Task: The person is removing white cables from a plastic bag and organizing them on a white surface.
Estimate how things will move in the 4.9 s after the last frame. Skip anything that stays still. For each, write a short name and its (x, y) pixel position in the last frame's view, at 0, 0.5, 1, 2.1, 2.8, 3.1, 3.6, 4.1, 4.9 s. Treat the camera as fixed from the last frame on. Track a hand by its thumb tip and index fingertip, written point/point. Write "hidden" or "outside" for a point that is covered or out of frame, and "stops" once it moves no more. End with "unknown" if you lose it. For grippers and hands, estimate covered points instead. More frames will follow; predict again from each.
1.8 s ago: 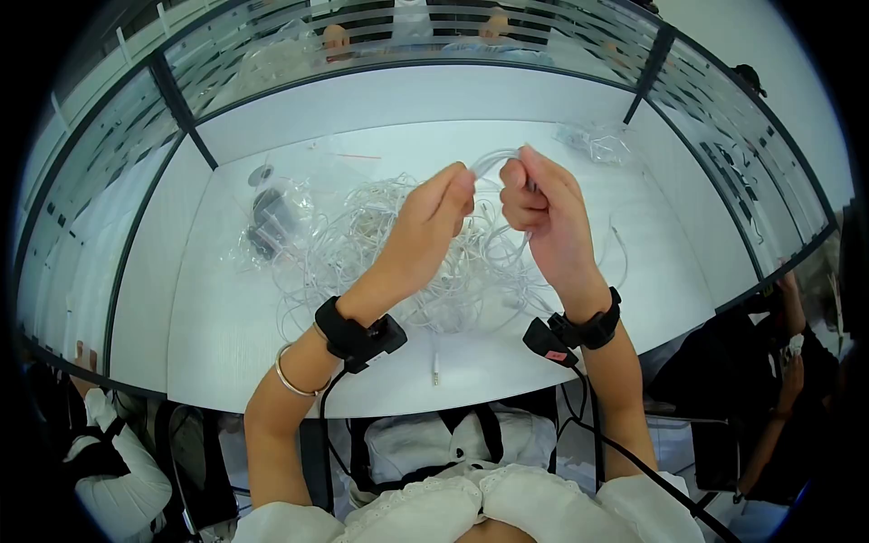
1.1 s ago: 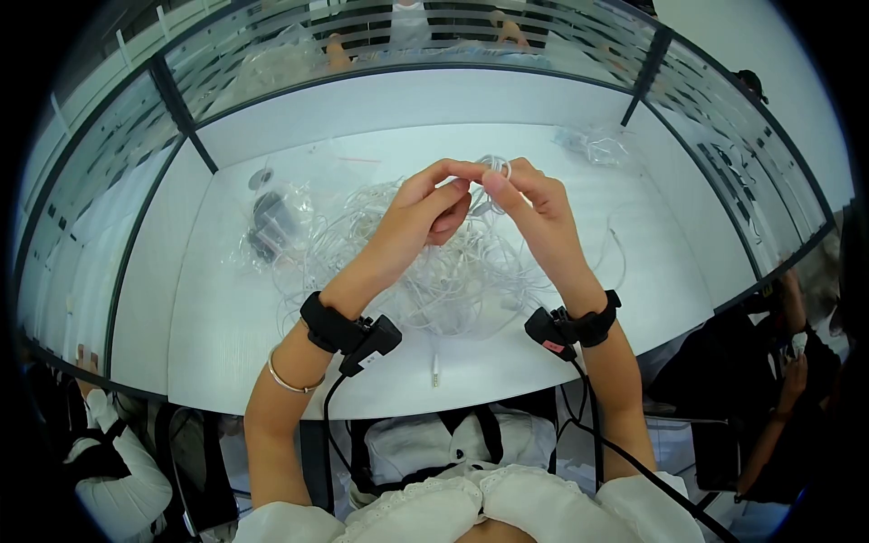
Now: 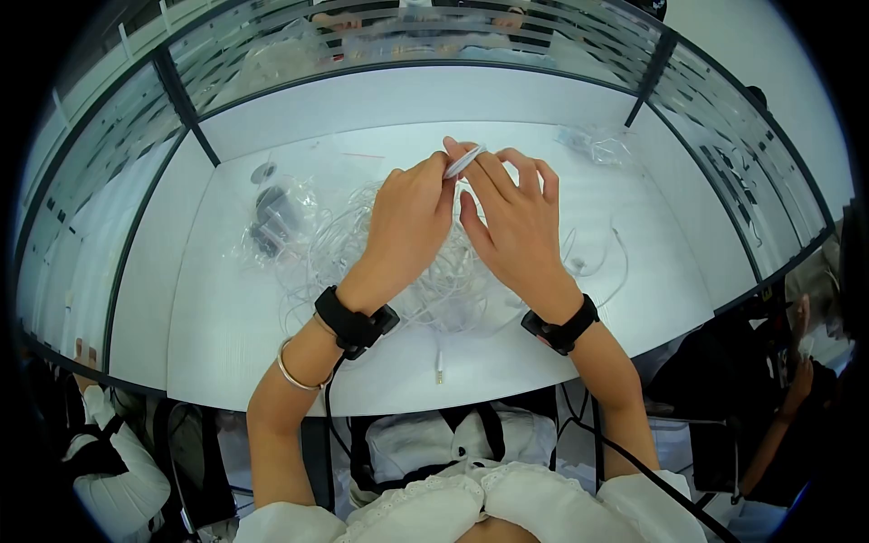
white earphone cable: (463, 163) (459, 171) (464, 167) (455, 168) (476, 182) (470, 187) (471, 185) (471, 197) (463, 202)
left hand: (446, 183)/(448, 171) (456, 178)/(459, 163) (458, 185)/(447, 173) (453, 176)/(444, 171) (473, 181)/(459, 142) (458, 179)/(461, 173) (440, 171)/(442, 165) (457, 191)/(456, 182) (481, 206)/(474, 186)
right hand: (475, 192)/(460, 150) (482, 199)/(470, 160) (468, 212)/(456, 150) (467, 206)/(448, 153) (488, 192)/(462, 189) (480, 199)/(458, 201) (481, 198)/(460, 194) (480, 206)/(478, 204) (473, 215)/(481, 203)

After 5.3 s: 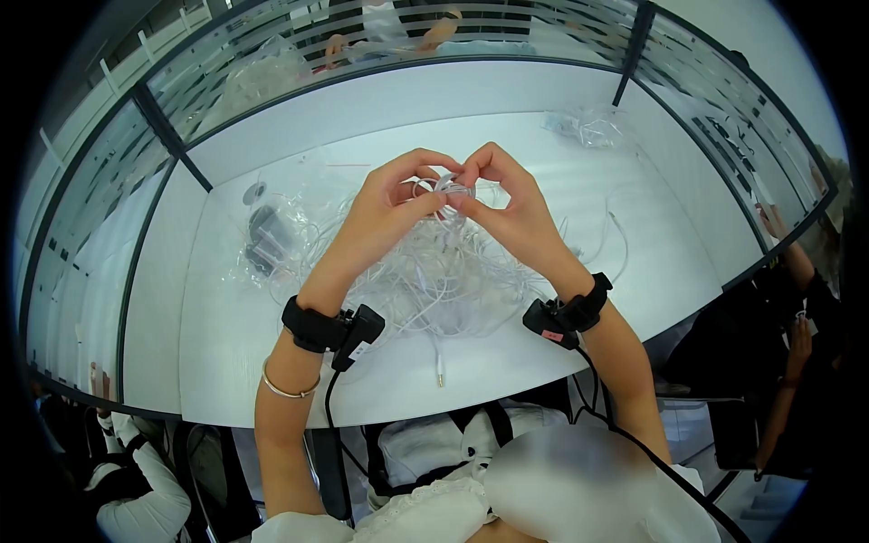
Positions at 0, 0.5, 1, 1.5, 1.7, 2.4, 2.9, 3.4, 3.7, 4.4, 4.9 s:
white earphone cable: (445, 194) (446, 187) (448, 195) (463, 195) (461, 187) (438, 171) (438, 178) (438, 196) (444, 187) (437, 185) (407, 184)
left hand: (447, 200)/(458, 171) (438, 188)/(439, 174) (441, 198)/(431, 181) (446, 171)/(461, 185) (429, 180)/(446, 189) (401, 160)/(407, 170) (414, 150)/(414, 166) (418, 153)/(428, 153) (419, 155)/(430, 148) (409, 157)/(451, 170) (374, 149)/(411, 149)
right hand: (453, 201)/(470, 186) (451, 198)/(462, 169) (463, 197)/(450, 184) (478, 168)/(477, 142) (485, 162)/(478, 140) (479, 173)/(474, 163) (467, 192)/(467, 168) (465, 190)/(470, 204) (462, 191)/(469, 199) (458, 193)/(467, 193) (445, 219)/(449, 220)

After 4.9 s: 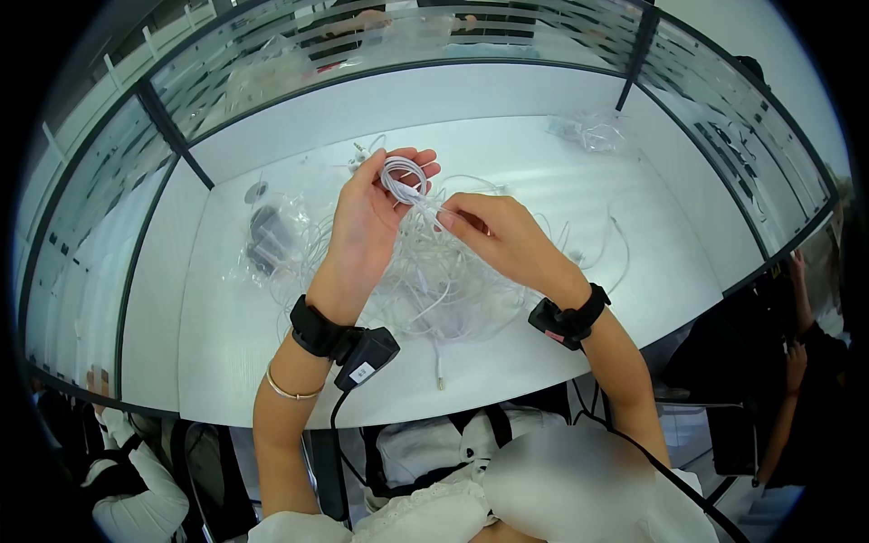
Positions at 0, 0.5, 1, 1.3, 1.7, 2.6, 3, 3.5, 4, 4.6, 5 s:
white earphone cable: (410, 186) (402, 192) (394, 194) (390, 190) (384, 188) (396, 183) (449, 192) (468, 223) (444, 195) (473, 209) (479, 200)
left hand: (378, 150)/(415, 151) (374, 150)/(402, 152) (352, 146)/(359, 161) (340, 144)/(349, 155) (326, 138)/(337, 153) (327, 135)/(345, 151) (438, 170)/(451, 169) (468, 258)/(494, 240) (452, 204)/(456, 216) (471, 205)/(472, 242) (466, 194)/(481, 230)
right hand: (449, 221)/(452, 223) (444, 233)/(448, 231) (445, 239)/(437, 228) (444, 235)/(437, 224) (446, 230)/(436, 217) (448, 230)/(436, 213) (468, 192)/(457, 218) (476, 196)/(474, 192) (473, 213)/(461, 156) (485, 163)/(481, 185) (497, 157)/(493, 190)

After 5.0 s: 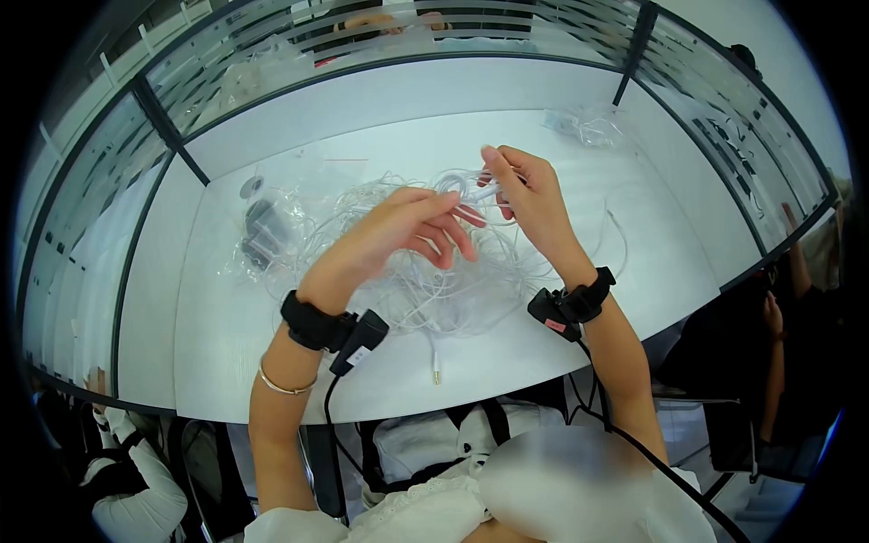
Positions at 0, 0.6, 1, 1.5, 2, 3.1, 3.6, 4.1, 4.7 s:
white earphone cable: (472, 191) (482, 148) (457, 172) (478, 156) (466, 187) (488, 173) (485, 174) (467, 192) (481, 181)
clear plastic zip bag: hidden hidden hidden hidden hidden (302, 201) (280, 167) (295, 151) (418, 221)
left hand: (458, 185)/(474, 222) (554, 316)/(547, 287) (540, 293)/(541, 274) (531, 296)/(524, 274) (514, 285)/(508, 266) (316, 216)/(304, 198) (249, 165)/(249, 139) (214, 112)/(221, 89) (388, 240)/(397, 192)
right hand: (490, 148)/(487, 181) (501, 125)/(480, 152) (470, 147)/(477, 158) (493, 137)/(475, 162) (488, 152)/(480, 183) (501, 153)/(489, 176) (502, 153)/(486, 176) (483, 160)/(473, 189) (503, 150)/(489, 175)

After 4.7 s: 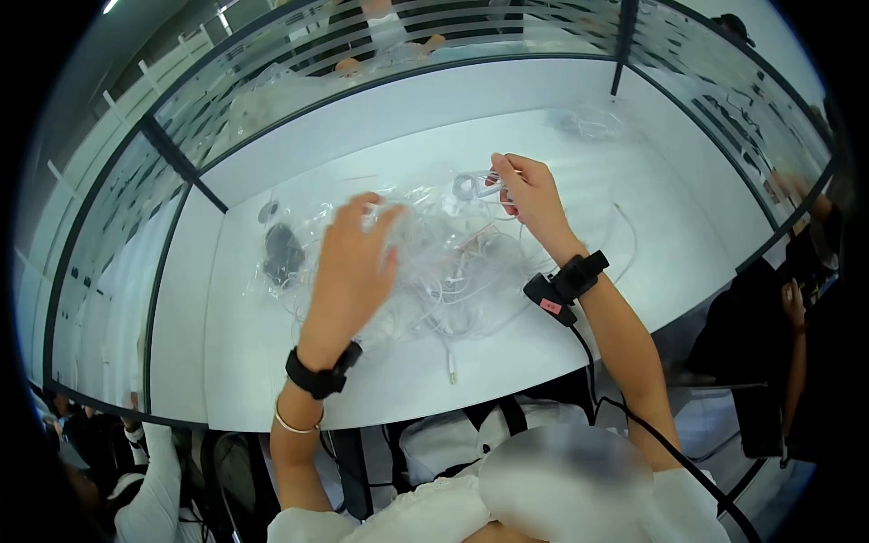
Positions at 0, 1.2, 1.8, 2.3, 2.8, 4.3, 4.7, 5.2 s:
white earphone cable: (479, 187) (468, 205) (454, 213) (476, 208) (483, 183) hidden (454, 160) (455, 199)
clear plastic zip bag: (421, 231) (386, 231) (377, 204) (419, 198) (442, 169) (426, 202) (467, 159) (466, 191)
left hand: (395, 251)/(397, 206) (392, 236)/(378, 244) (407, 244)/(395, 250) (449, 233)/(445, 226) (449, 198)/(446, 192) (494, 231)/(480, 228) (399, 161)/(386, 129) (402, 165)/(380, 128)
right hand: (496, 155)/(487, 180) (481, 162)/(478, 194) (462, 185)/(462, 203) (465, 181)/(479, 185) (468, 167)/(473, 167) (473, 194)/(443, 207) (521, 135)/(461, 135) (518, 132)/(452, 168)

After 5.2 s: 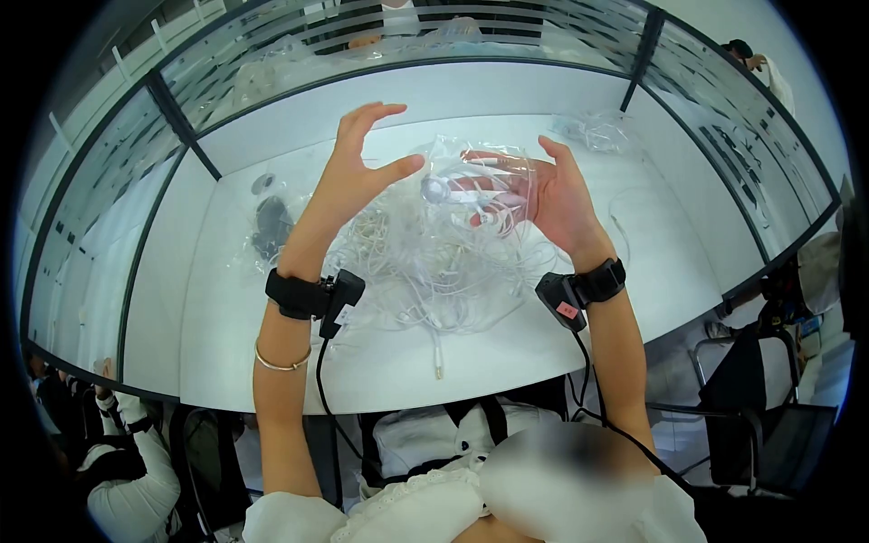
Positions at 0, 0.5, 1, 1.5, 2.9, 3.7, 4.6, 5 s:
white earphone cable: (466, 191) (464, 212) (467, 155) (462, 191) (443, 227) hidden hidden hidden
clear plastic zip bag: (478, 185) (472, 206) (462, 136) (465, 154) (440, 203) stops
left hand: (415, 150)/(396, 110) (476, 251)/(469, 231) (466, 166)/(474, 148) (400, 99)/(446, 111) (436, 169)/(429, 170) stops
right hand: (538, 133)/(466, 160) (489, 183)/(480, 185) (522, 88)/(505, 98) (511, 82)/(491, 88) (464, 157)/(466, 156) (465, 158)/(469, 157) (461, 163)/(462, 158) (456, 166)/(455, 163)

